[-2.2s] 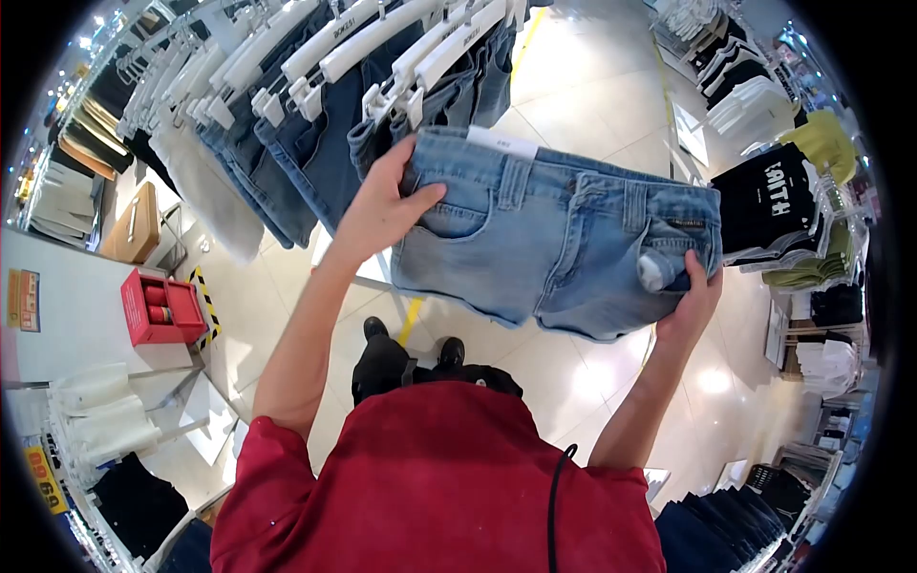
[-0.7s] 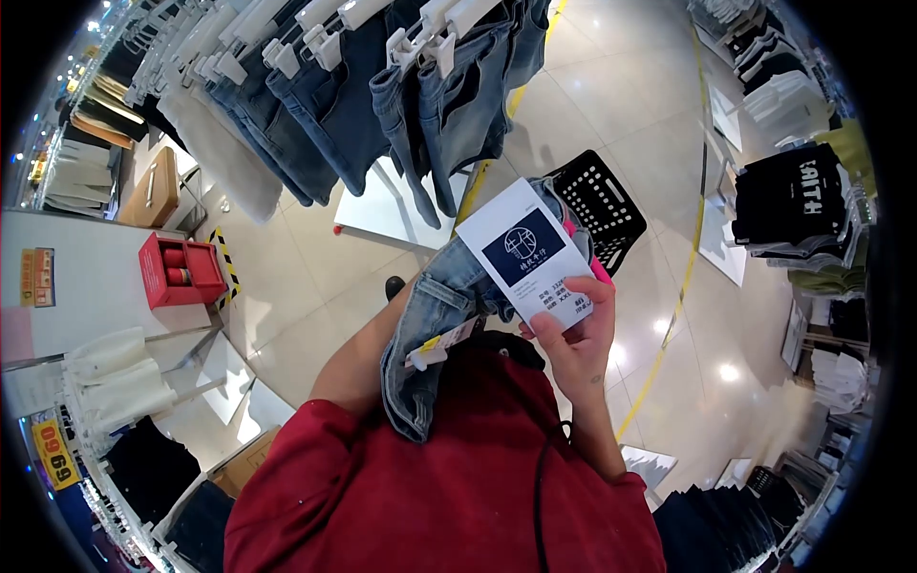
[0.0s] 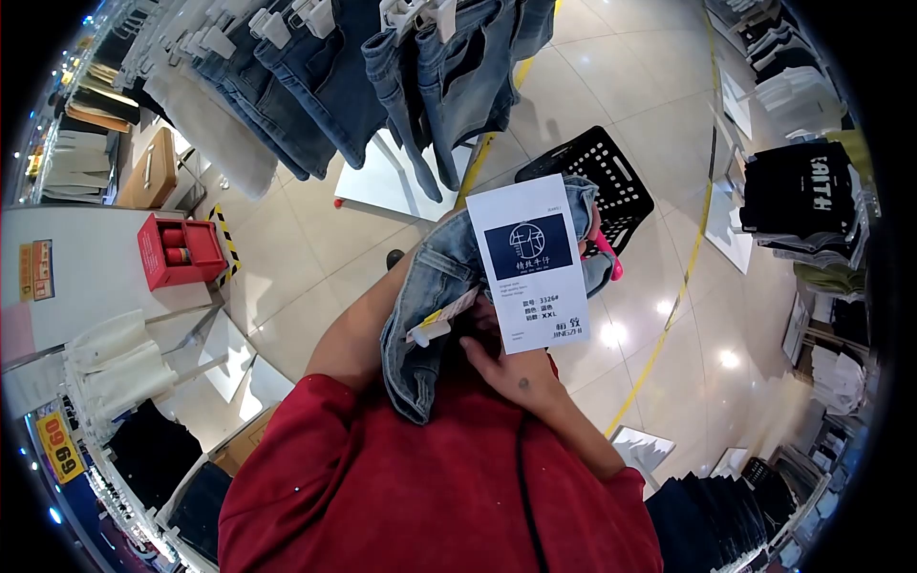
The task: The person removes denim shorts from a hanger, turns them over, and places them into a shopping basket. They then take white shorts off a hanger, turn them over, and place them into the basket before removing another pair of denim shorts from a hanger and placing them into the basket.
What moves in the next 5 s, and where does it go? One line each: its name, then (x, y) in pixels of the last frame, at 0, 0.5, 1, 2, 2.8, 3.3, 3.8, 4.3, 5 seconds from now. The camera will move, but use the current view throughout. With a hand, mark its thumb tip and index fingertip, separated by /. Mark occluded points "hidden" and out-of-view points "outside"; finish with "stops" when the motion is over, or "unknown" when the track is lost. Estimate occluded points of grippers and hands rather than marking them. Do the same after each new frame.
light blue denim shorts: (451, 279) (451, 280) (465, 283) (460, 283) (470, 272) (500, 232) (552, 209) (575, 242) (614, 298)
left hand: (563, 184)/(578, 204) (568, 203)/(574, 225) (530, 213)/(544, 230) (522, 215)/(541, 224) (553, 199)/(567, 204) (545, 105)/(534, 88) (457, 88)/(436, 79) (582, 303)/(566, 270) (537, 267)/(548, 285)
right hand: (466, 344)/(479, 306) (459, 348)/(475, 305) (446, 366)/(432, 337) (445, 387)/(426, 327) (473, 367)/(457, 314) (471, 378)/(491, 318) (643, 276)/(641, 253) (589, 280)/(589, 250) (723, 292)/(709, 263)

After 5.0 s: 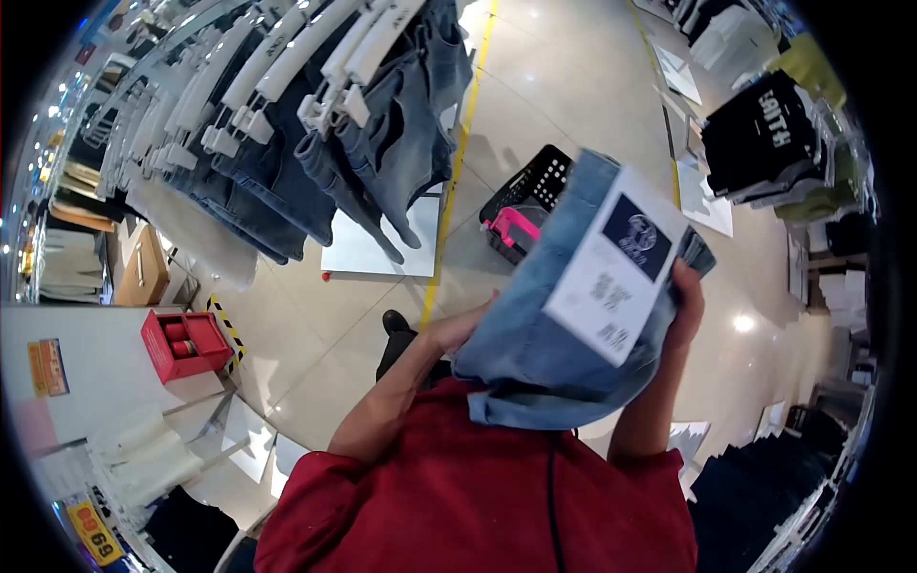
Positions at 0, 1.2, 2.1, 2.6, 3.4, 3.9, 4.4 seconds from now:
light blue denim shorts: (573, 308) (470, 234) (644, 199) (549, 234) (569, 260) (567, 258) (574, 208)
black shopping basket with pink handle: (527, 203) (527, 203) (566, 182) (548, 222) stops
clear plastic bag: (537, 225) (537, 225) (537, 225) (546, 207) (547, 210) (563, 189) (574, 204)
left hand: (497, 300)/(516, 313) (407, 231)/(455, 238) (540, 181)/(536, 170) (530, 204)/(529, 194) (552, 208)/(555, 203) (576, 183)/(579, 177) (604, 213)/(607, 203)
right hand: (675, 270)/(657, 246) (462, 304)/(495, 255) (661, 207)/(670, 198) (574, 229)/(567, 215) (578, 223)/(573, 227) (587, 222)/(583, 217) (591, 221)/(590, 217)

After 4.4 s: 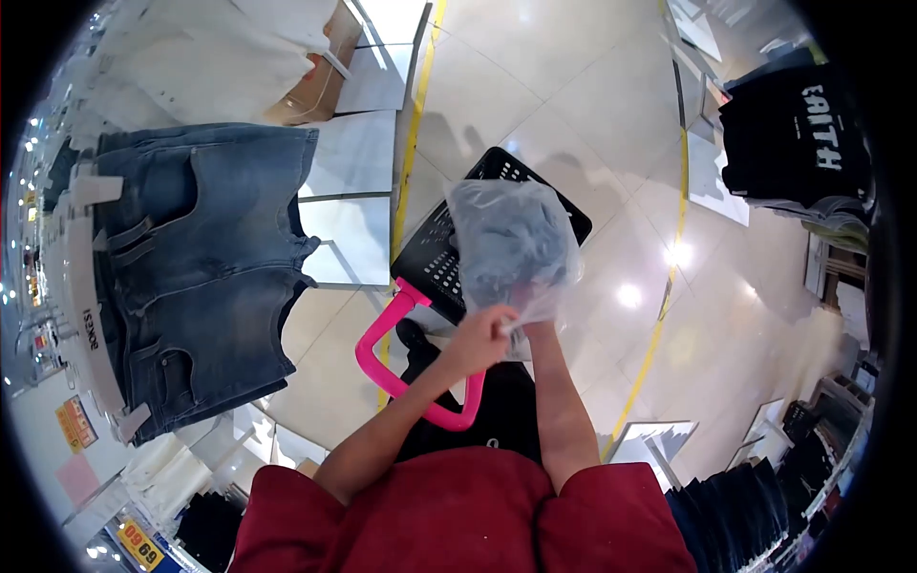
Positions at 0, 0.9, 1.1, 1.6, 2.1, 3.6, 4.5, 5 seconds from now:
light blue denim shorts: (513, 251) (473, 283) (473, 283) (473, 283) (473, 283) (473, 283) (473, 283) hidden
black shopping basket with pink handle: (480, 244) (480, 244) (480, 244) (480, 244) (474, 278) (311, 375) (278, 403) (206, 438)
clear plastic bag: (513, 246) (477, 281) stops
white frayed shorts: (215, 64) (215, 64) (215, 64) (215, 64) (215, 64) (181, 279) (156, 278) (209, 264)
left hand: (500, 336)/(511, 316) (315, 401)/(310, 386) (358, 430)/(357, 426) (355, 470)/(357, 462) (249, 441)/(245, 430) (72, 395)/(78, 390) (71, 386)/(77, 379) (97, 407)/(89, 397)
right hand: (523, 285)/(527, 273) outside outside (385, 397)/(386, 369) (372, 366)/(389, 372) (254, 423)/(266, 423) (252, 424)/(265, 425) (109, 445)/(113, 442)

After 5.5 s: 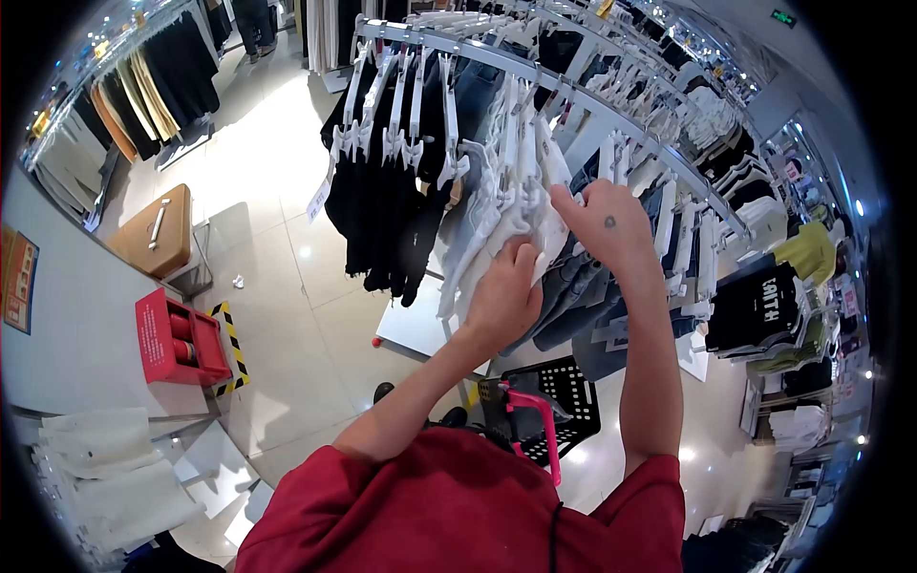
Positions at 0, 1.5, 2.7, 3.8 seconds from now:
white frayed shorts: (527, 222) (475, 299) (493, 314) (460, 362)
left hand: (531, 285)/(531, 257) (473, 375)/(454, 362) (510, 407)/(512, 388) (470, 396)/(465, 387)
right hand: (563, 190)/(591, 215) (522, 171)/(545, 188) (530, 172)/(547, 183) (524, 204)/(525, 224)

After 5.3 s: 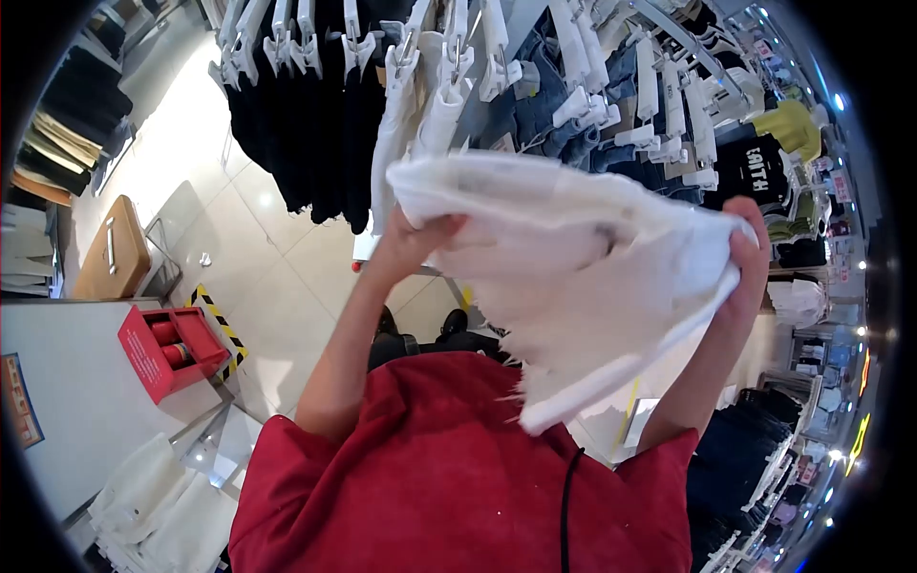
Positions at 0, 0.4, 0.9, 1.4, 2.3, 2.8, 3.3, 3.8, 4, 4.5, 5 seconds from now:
white frayed shorts: (580, 265) (551, 219) (517, 305) (462, 288) (450, 274) (500, 274) (502, 266) (505, 266) (501, 263) (497, 261) (486, 262)
left hand: (464, 221)/(466, 201) (389, 164)/(403, 136) (385, 207)/(424, 185) (295, 204)/(305, 192) (315, 222)/(302, 210) (399, 208)/(391, 211) (376, 180)/(365, 169) (344, 177)/(337, 167) (348, 183)/(339, 174) (345, 187)/(343, 178) (349, 191)/(343, 180)
right hand: (733, 234)/(721, 211) (728, 211)/(720, 177) (636, 236)/(603, 202) (582, 323)/(558, 301) (588, 326)/(551, 312) (634, 316)/(604, 292) (611, 322)/(622, 297) (619, 315)/(628, 296) (608, 314)/(627, 294) (596, 333)/(608, 293) (576, 337)/(576, 328)

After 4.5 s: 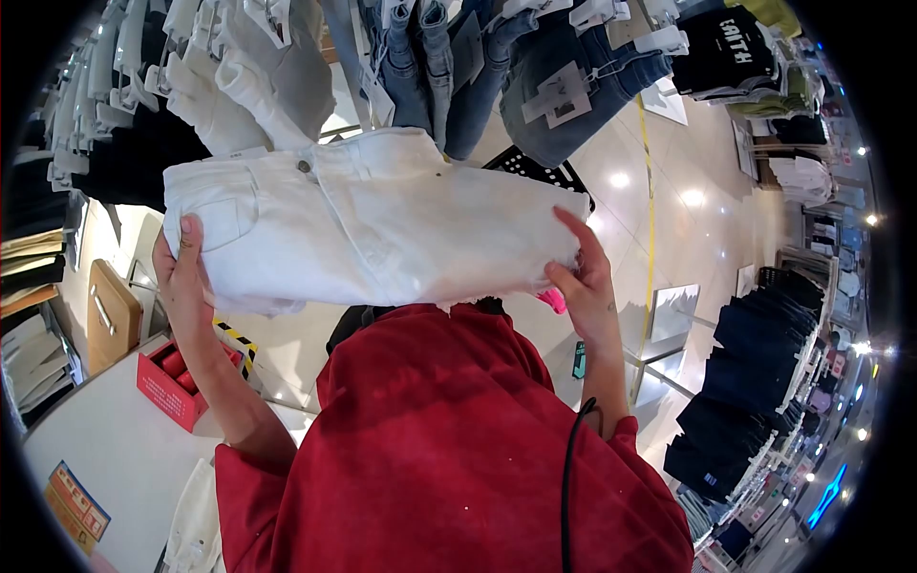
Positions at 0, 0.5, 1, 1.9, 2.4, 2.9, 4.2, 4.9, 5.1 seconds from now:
white frayed shorts: (375, 225) (367, 229) (353, 236) (363, 219) (335, 193) (375, 174) (324, 170) (349, 161) (348, 163)
left hand: (188, 219)/(194, 202) (191, 222)/(194, 205) (221, 212)/(244, 195) (309, 262)/(312, 228) (202, 234)/(208, 219) (258, 251)/(260, 221) (207, 248)/(215, 209) (239, 227)/(221, 197) (252, 237)/(203, 209)
right hand: (552, 271)/(559, 216) (528, 280)/(526, 267) (565, 238)/(562, 233) (421, 94)/(455, 71) outside outside (596, 14)/(579, 9) (532, 25)/(531, 39) (477, 64)/(489, 76)

